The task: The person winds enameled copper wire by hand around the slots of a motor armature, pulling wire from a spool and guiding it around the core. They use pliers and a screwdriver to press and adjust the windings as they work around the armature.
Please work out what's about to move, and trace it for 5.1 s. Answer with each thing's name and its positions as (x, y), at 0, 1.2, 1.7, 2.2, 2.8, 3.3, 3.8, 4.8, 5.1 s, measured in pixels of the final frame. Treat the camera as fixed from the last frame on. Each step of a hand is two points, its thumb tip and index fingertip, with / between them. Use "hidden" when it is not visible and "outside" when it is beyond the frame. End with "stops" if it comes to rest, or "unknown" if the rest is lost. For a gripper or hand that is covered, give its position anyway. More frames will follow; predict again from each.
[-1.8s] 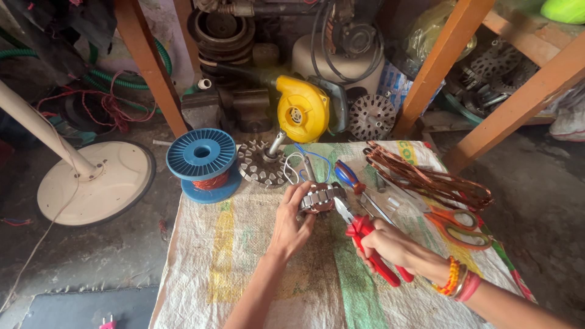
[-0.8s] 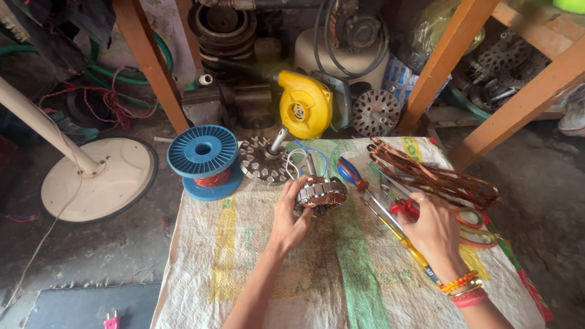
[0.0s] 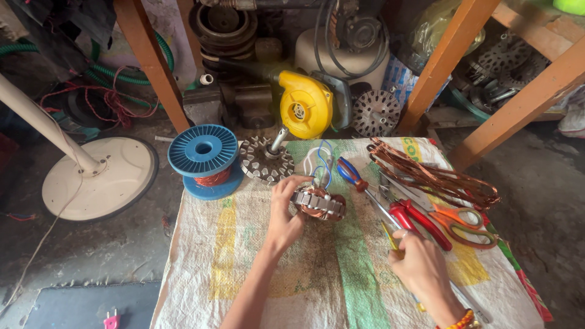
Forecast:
copper-wound motor armature with blue and white leads: (319, 202) (334, 193) (323, 194) (321, 192) (333, 200) stops
red-handled pliers: (409, 216) (409, 216) (403, 214) (414, 219) (365, 252) (365, 249) (366, 243) (358, 244) (357, 245)
yellow tester screwdriver: (395, 243) hidden (397, 291) stops
left hand: (307, 211)/(310, 182) (343, 225)/(322, 179) (318, 217)/(317, 178) (313, 213)/(314, 175) (322, 221)/(330, 185) (320, 222)/(331, 185) (323, 220)/(331, 185) stops
right hand: (394, 252)/(398, 241) (378, 218)/(376, 211) (399, 225)/(414, 205) (408, 215)/(400, 213) (366, 263)/(355, 263) (368, 260)/(375, 267) (363, 263)/(366, 261) (356, 259)/(365, 258) (356, 259)/(365, 256)

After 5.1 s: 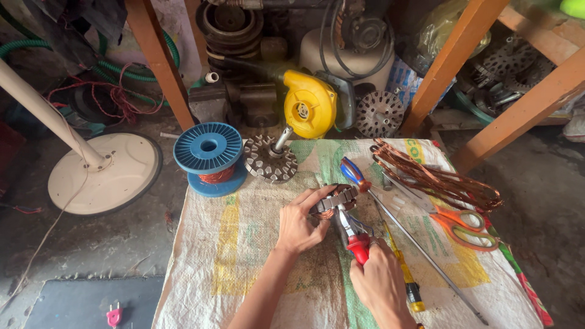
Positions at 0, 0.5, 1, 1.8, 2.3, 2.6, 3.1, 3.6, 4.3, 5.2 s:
copper-wound motor armature with blue and white leads: (335, 200) (322, 189) (325, 192) (328, 204) stops
red-handled pliers: (358, 245) (389, 256) (404, 234) (363, 243) (371, 255) (372, 250) (376, 248) (386, 240) (385, 240) (377, 239)
left hand: (327, 217)/(331, 186) (313, 207)/(312, 174) (314, 215)/(318, 180) (334, 221)/(326, 185) stops
right hand: (356, 259)/(365, 256) (386, 270)/(393, 265) (402, 250)/(406, 254) (360, 255)/(354, 247) (373, 269)/(363, 256) (372, 263)/(368, 258) (378, 259)/(374, 253) (389, 254)/(389, 259) (385, 251)/(400, 255) (377, 251)/(392, 252)

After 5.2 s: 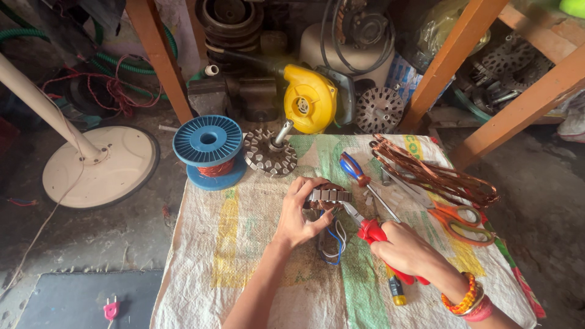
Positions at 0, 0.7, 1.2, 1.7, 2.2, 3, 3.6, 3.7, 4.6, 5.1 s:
left hand: (329, 218)/(323, 183) (330, 217)/(323, 182) (333, 219)/(336, 185) (335, 220)/(332, 184) (331, 220)/(331, 185) stops
right hand: (375, 247)/(389, 248) (380, 249)/(389, 252) (373, 246)/(386, 247) (372, 245)/(386, 246) (371, 255)/(381, 255) (375, 235)/(387, 238) (378, 240)/(389, 235) (375, 248)/(377, 244) (376, 244)/(382, 245) (368, 241)/(372, 240)

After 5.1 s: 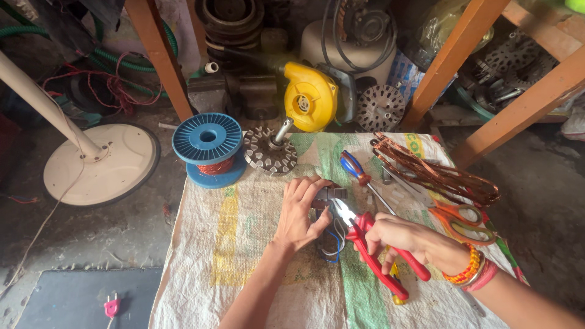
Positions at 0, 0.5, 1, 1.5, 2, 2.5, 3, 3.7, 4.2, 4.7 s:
red-handled pliers: (367, 238) (364, 240) (360, 233) (357, 236) (354, 236) (352, 240) (349, 243) (390, 237) (403, 201) (411, 221)
left hand: (329, 214)/(327, 183) (327, 213)/(325, 182) (328, 214)/(325, 181) (328, 213)/(325, 181) (327, 207)/(324, 178) (328, 207)/(325, 178) (328, 206)/(326, 180) (326, 209)/(322, 179) (329, 217)/(317, 178) (321, 222)/(306, 171)
right hand: (368, 240)/(372, 238) (364, 252)/(362, 253) (363, 245)/(370, 247) (355, 247)/(363, 250) (350, 239)/(356, 242) (348, 241)/(353, 250) (342, 248)/(347, 255) (385, 244)/(391, 244) (399, 211)/(407, 197) (344, 210)/(341, 180)

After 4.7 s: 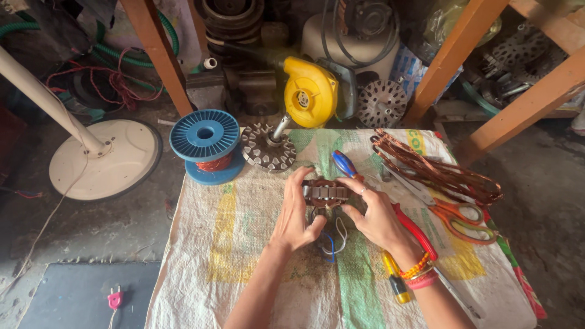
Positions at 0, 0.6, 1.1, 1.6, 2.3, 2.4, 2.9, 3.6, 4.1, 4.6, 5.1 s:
copper-wound motor armature with blue and white leads: (325, 194) (341, 186) (324, 180) (337, 185) (330, 190) stops
yellow tester screwdriver: (391, 269) (391, 269) (391, 269) (391, 269) (391, 269) (391, 269) (391, 269) (391, 269) (414, 259) (382, 218) (435, 245)
left hand: (321, 218)/(306, 167) (332, 209)/(324, 178) (328, 200)/(306, 160) (325, 211)/(329, 171) (325, 204)/(318, 170) (321, 204)/(319, 172) (320, 201)/(318, 171) (319, 202)/(317, 172) (322, 202)/(315, 166) (324, 202)/(310, 164) (330, 204)/(314, 164)
right hand: (344, 207)/(341, 177) (333, 209)/(353, 203) (365, 228)/(366, 208) (361, 195)/(366, 170) (337, 203)/(348, 181) (336, 202)/(349, 182) (365, 200)/(369, 178) (364, 202)/(359, 196) (396, 199)/(388, 188) (414, 195)/(407, 174) (394, 179)/(397, 166)

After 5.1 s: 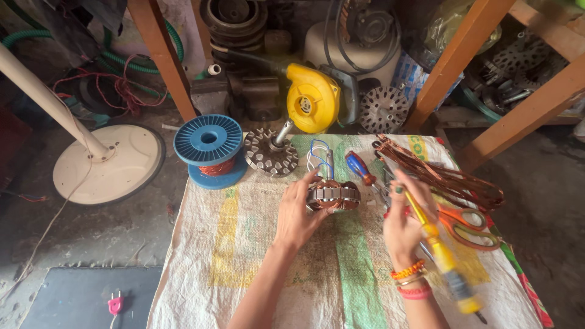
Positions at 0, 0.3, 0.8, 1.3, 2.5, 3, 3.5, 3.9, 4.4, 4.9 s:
copper-wound motor armature with blue and white leads: (333, 195) (338, 208) (334, 190) (330, 192) (329, 187) stops
yellow tester screwdriver: (439, 249) (414, 175) (420, 212) (420, 232) (387, 252) (388, 247) (362, 252) (372, 248) (368, 248) (382, 248)
left hand: (332, 209)/(316, 170) (334, 219)/(326, 190) (328, 199)/(329, 176) (330, 204)/(328, 176) (324, 198)/(321, 172) (339, 207)/(331, 171) (333, 202)/(324, 167) (331, 203)/(325, 170) (330, 202)/(322, 168) (333, 204)/(325, 172)
right hand: (396, 185)/(400, 172) (367, 175)/(356, 179) (373, 182)/(364, 177) (362, 203)/(354, 200) (348, 202)/(343, 194) (347, 202)/(342, 191) (336, 204)/(335, 189) (341, 201)/(337, 191) (337, 204)/(336, 190) (345, 202)/(341, 192)

